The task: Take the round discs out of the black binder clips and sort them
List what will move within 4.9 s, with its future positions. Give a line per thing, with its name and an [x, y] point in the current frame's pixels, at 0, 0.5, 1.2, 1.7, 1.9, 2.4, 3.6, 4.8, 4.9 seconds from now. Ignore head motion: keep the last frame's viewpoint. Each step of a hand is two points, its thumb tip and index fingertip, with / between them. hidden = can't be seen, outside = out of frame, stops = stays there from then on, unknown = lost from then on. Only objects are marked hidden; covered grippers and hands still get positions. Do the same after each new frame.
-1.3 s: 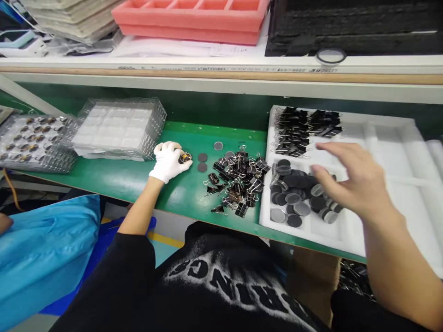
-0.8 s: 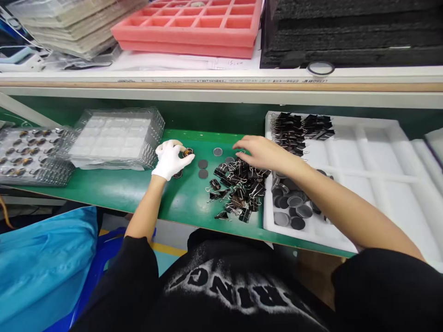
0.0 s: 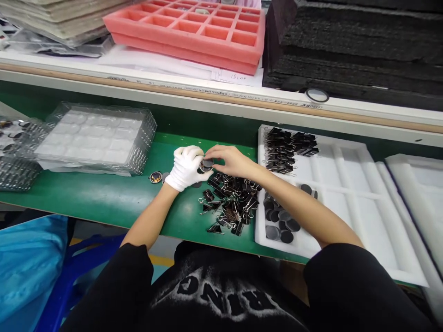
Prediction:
round metal watch case: [206, 166] [211, 160] [219, 171] [225, 184] [226, 183] [221, 171] [270, 171] [269, 174] [265, 179]
grey round disc: [207, 163] [212, 158] [219, 170] [225, 183] [226, 183] [221, 170] [271, 170] [269, 174] [265, 178]
black binder clip: hidden hidden [233, 164] [230, 173] [231, 172] [234, 171] [278, 174] [277, 179] [275, 180]
left hand: [210, 169]/[204, 161] [214, 164]/[210, 154] [218, 166]/[220, 168] [227, 183]/[221, 186] [226, 180]/[222, 183] [220, 167]/[218, 171] [235, 181]/[230, 177] [228, 165]/[233, 155] [240, 161]/[241, 153]
right hand: [213, 166]/[202, 162] [209, 164]/[211, 157] [238, 167]/[243, 167] [231, 182]/[230, 170] [236, 178]/[235, 168] [242, 171]/[241, 167] [276, 170]/[272, 166] [274, 174]/[265, 173] [270, 179]/[261, 173]

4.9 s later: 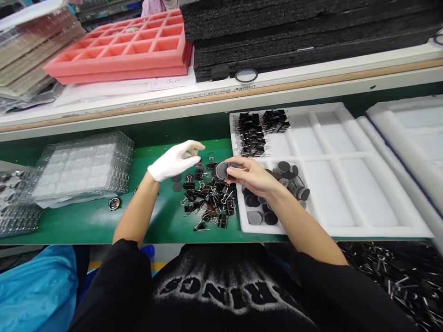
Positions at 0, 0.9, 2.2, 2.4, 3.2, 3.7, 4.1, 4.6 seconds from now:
round metal watch case: [223, 171] [223, 179] [228, 176] [229, 176] [234, 166] [245, 173] [248, 166] [282, 131]
grey round disc: [223, 170] [223, 177] [228, 175] [229, 175] [234, 165] hidden hidden hidden
black binder clip: [233, 170] [230, 178] [236, 175] [237, 174] [243, 165] [255, 172] [258, 165] [289, 129]
black binder clip: hidden [213, 171] [220, 176] [221, 176] [227, 166] [236, 171] [242, 166] [275, 132]
left hand: [202, 159]/[204, 151] [213, 181]/[200, 184] [211, 178]/[201, 188] [213, 179]/[201, 187] [230, 165]/[222, 178] [236, 176]/[232, 179] [238, 175]/[239, 161] [193, 173]/[197, 166]
right hand: [224, 170]/[221, 166] [219, 188]/[217, 179] [227, 186]/[229, 173] [230, 188]/[228, 172] [235, 176]/[235, 156] [250, 181]/[249, 173] [256, 170]/[252, 160] [283, 134]/[284, 127]

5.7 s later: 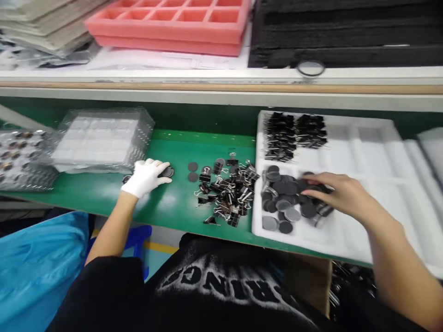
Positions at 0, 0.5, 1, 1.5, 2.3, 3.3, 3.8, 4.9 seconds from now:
round metal watch case: [167, 172] [183, 168] [265, 165] [260, 173] [250, 187] [219, 146] [208, 152] [235, 148]
grey round disc: [167, 170] [182, 166] [263, 164] [258, 172] [249, 186] [218, 145] [208, 151] [235, 146]
black binder clip: hidden hidden hidden hidden hidden [198, 151] [200, 153] [235, 142]
left hand: [169, 180]/[167, 166] [185, 173]/[182, 161] [224, 160]/[217, 154] [216, 169]/[208, 174] [240, 184]/[221, 181] [197, 119]/[190, 128] [192, 129]/[189, 133] [204, 149]/[198, 156]
right hand: [303, 187]/[298, 179] [306, 182]/[301, 172] [258, 162]/[256, 154] [255, 174]/[251, 163] [246, 193]/[242, 188] [218, 156]/[212, 145] [206, 161]/[203, 149] [232, 151]/[237, 142]

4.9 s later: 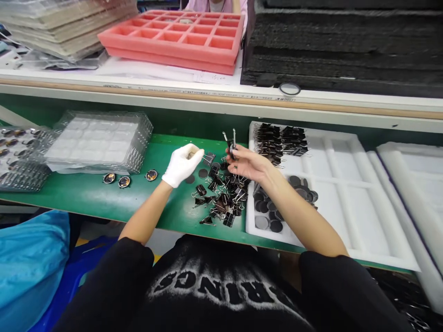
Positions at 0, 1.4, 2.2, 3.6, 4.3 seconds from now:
round metal watch case: [231, 150] [248, 164] [267, 177] hidden hidden
grey round disc: [231, 149] [248, 163] hidden hidden hidden
black binder clip: [231, 146] [257, 159] [274, 178] hidden hidden
black binder clip: [209, 159] [235, 167] [260, 176] hidden hidden
round metal watch case: [151, 175] [151, 175] [151, 175] [155, 176] [230, 177]
left hand: [203, 151]/[197, 158] [231, 173]/[225, 181] [252, 177]/[260, 161] [160, 178]/[154, 167] [241, 186]/[239, 153]
right hand: [229, 153]/[233, 147] [250, 164]/[254, 160] [270, 183]/[267, 175] [288, 193]/[284, 187] [251, 183]/[244, 180]

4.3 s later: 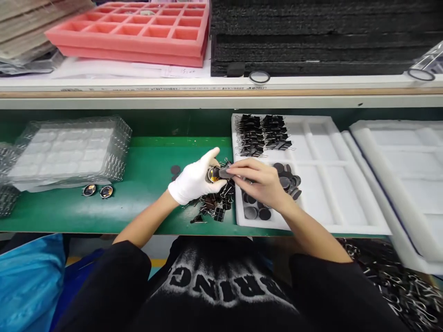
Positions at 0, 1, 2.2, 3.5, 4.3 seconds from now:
round metal watch case: [214, 173] [232, 165] [250, 170] [274, 149] [247, 167]
grey round disc: [224, 172] [228, 164] [241, 172] [266, 151] [239, 168]
black binder clip: hidden hidden [231, 169] [263, 159] [242, 178]
left hand: [225, 181]/[219, 149] [237, 177]/[237, 149] [232, 179]/[211, 176] [208, 181]/[211, 172] [218, 165]/[217, 168]
right hand: [233, 177]/[226, 176] [224, 173]/[222, 167] [240, 177]/[236, 170] [268, 143]/[261, 149] [238, 172]/[228, 168]

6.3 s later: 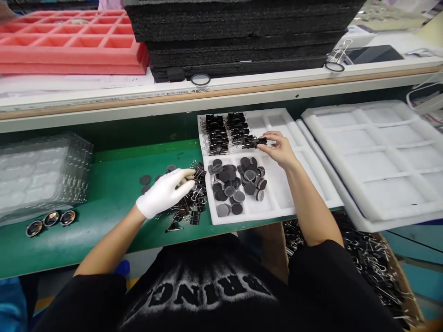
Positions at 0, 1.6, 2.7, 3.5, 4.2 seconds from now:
round metal watch case: [68, 218] [117, 209] [170, 181] [196, 165] [190, 176]
grey round disc: hidden [227, 167] [181, 181] [198, 165] [192, 177]
left hand: [193, 183]/[195, 173] [129, 208]/[113, 200] [177, 184]/[170, 177] [172, 171]/[163, 179] [178, 162]/[175, 179]
right hand: [254, 146]/[257, 140] [224, 162]/[224, 158] [179, 182]/[185, 175] [197, 165]/[201, 160] [193, 177]/[191, 170]

